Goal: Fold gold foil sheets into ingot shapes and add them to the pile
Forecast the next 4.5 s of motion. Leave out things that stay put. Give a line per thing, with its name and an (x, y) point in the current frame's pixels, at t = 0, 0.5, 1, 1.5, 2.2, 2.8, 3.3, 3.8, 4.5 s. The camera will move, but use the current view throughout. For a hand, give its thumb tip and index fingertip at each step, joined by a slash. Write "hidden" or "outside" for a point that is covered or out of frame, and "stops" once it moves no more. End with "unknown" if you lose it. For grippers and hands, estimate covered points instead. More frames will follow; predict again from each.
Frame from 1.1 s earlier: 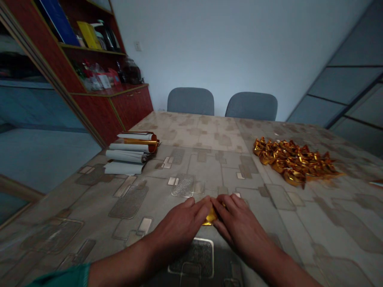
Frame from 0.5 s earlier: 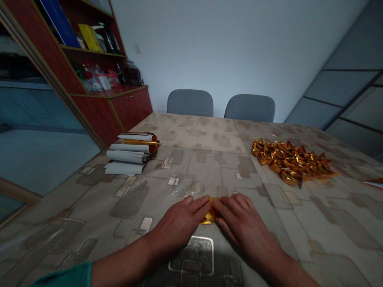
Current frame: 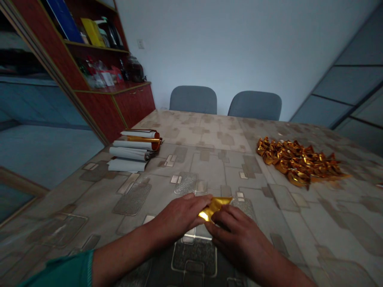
folded gold foil sheet: (212, 209) (211, 210) (210, 211) (211, 214) (209, 222) (214, 192) (209, 204) (208, 214) (204, 222)
left hand: (209, 222)/(214, 202) (205, 225)/(212, 208) (203, 222)/(212, 205) (209, 209)/(212, 205) (211, 207)/(208, 217) (201, 198)/(208, 191) (210, 204)/(210, 209) (199, 214)/(208, 214) (190, 226)/(196, 234)
right hand: (214, 234)/(205, 230) (221, 221)/(217, 228) (221, 193)/(219, 195) (215, 203)/(219, 209) (223, 199)/(221, 198) (225, 190)/(229, 195) (215, 205)/(218, 210) (223, 204)/(214, 200) (215, 227)/(212, 228)

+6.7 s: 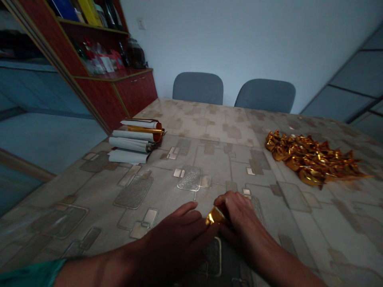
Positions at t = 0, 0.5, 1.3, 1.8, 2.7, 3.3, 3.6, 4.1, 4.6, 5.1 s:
folded gold foil sheet: (215, 217) (218, 216) (225, 211) (225, 212) (226, 217) (228, 214) (228, 212) (223, 215) (223, 210) (223, 204)
left hand: (205, 247)/(220, 233) (214, 256)/(217, 236) (216, 265)/(227, 232) (209, 274)/(225, 232) (219, 222)/(225, 219) (218, 221)/(223, 211) (218, 224)/(223, 211) (220, 225)/(223, 211) (212, 207)/(215, 204) (211, 206)/(213, 215)
right hand: (221, 221)/(218, 215) (221, 222)/(226, 221) (242, 245)/(223, 232) (244, 250)/(223, 230) (229, 209)/(222, 205) (243, 208)/(235, 201) (236, 242)/(226, 238) (234, 199)/(229, 195) (233, 205)/(237, 211) (231, 209)/(231, 214)

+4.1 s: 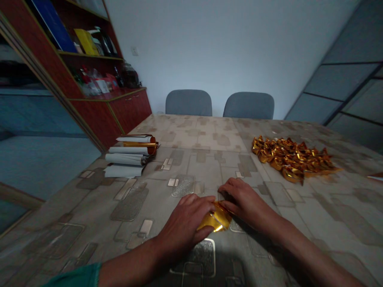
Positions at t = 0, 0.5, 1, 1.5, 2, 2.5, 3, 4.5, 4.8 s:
folded gold foil sheet: (217, 218) (215, 212) (213, 206) (212, 212) (216, 211) (217, 210) (216, 209) (213, 209) (212, 208)
left hand: (213, 228)/(215, 214) (205, 211)/(208, 207) (203, 209)/(205, 217) (205, 213)/(206, 221) (207, 220)/(216, 224) (205, 221)/(220, 213) (207, 223)/(220, 217) unknown
right hand: (226, 202)/(221, 199) (224, 206)/(227, 211) (220, 208)/(221, 215) (214, 226)/(212, 227) (222, 217)/(220, 220) (223, 208)/(222, 211) (223, 207)/(224, 210) (220, 208)/(221, 210) (218, 208)/(221, 210)

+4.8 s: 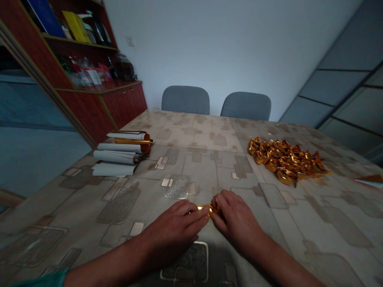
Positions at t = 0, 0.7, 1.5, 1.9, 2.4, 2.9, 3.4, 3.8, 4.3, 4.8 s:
left hand: (194, 225)/(211, 220) (193, 236)/(204, 221) (199, 248)/(203, 226) (198, 249)/(199, 228) (198, 245)/(215, 219) (198, 244)/(214, 218) (208, 211)/(206, 203) (204, 212)/(207, 203) (203, 220)/(204, 218) (205, 203)/(202, 213)
right hand: (213, 210)/(215, 212) (212, 211)/(216, 214) (216, 204)/(217, 213) (217, 204)/(216, 211) (219, 209)/(218, 210) (229, 219)/(219, 206) (220, 206)/(217, 204) (217, 209)/(219, 213) (210, 215)/(210, 213) (220, 199)/(222, 210)

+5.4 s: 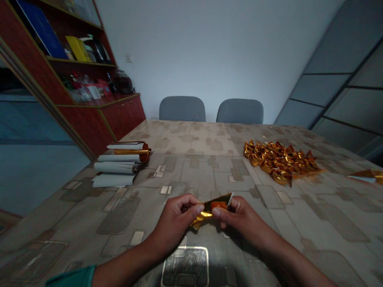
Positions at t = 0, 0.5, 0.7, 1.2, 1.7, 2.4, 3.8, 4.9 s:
folded gold foil sheet: (209, 210) (208, 208) (209, 213) (208, 228) (208, 206) (203, 216) (216, 214) (216, 211)
left hand: (204, 206)/(201, 215) (198, 204)/(197, 212) (203, 209)/(201, 219) (209, 226)/(207, 237) (209, 215)/(209, 207) (205, 209)/(203, 209) (196, 213)/(207, 203) (212, 232)/(223, 225)
right hand: (212, 210)/(213, 223) (225, 200)/(220, 213) (213, 212)/(211, 219) (209, 223)/(215, 230) (215, 200)/(220, 211) (212, 213)/(204, 222) (229, 211)/(228, 215) (215, 206)/(210, 207)

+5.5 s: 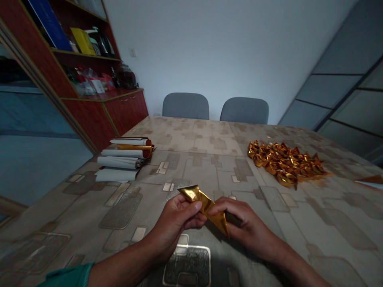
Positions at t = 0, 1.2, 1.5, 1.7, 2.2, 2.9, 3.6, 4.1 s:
folded gold foil sheet: (206, 206) (206, 209) (206, 209) (204, 208) (205, 208) (205, 209) (209, 216) (206, 212)
left hand: (206, 201)/(200, 202) (215, 216)/(210, 213) (216, 216)/(211, 213) (214, 212)/(211, 211) (214, 212)/(212, 213) (214, 214)/(211, 214) (213, 224)/(212, 219) (216, 218)/(213, 218)
right hand: (216, 221)/(210, 218) (211, 220)/(215, 225) (210, 219)/(216, 225) (212, 216)/(217, 222) (213, 214)/(217, 221) (214, 222)/(213, 223) (213, 226)/(216, 233) (213, 218)/(217, 228)

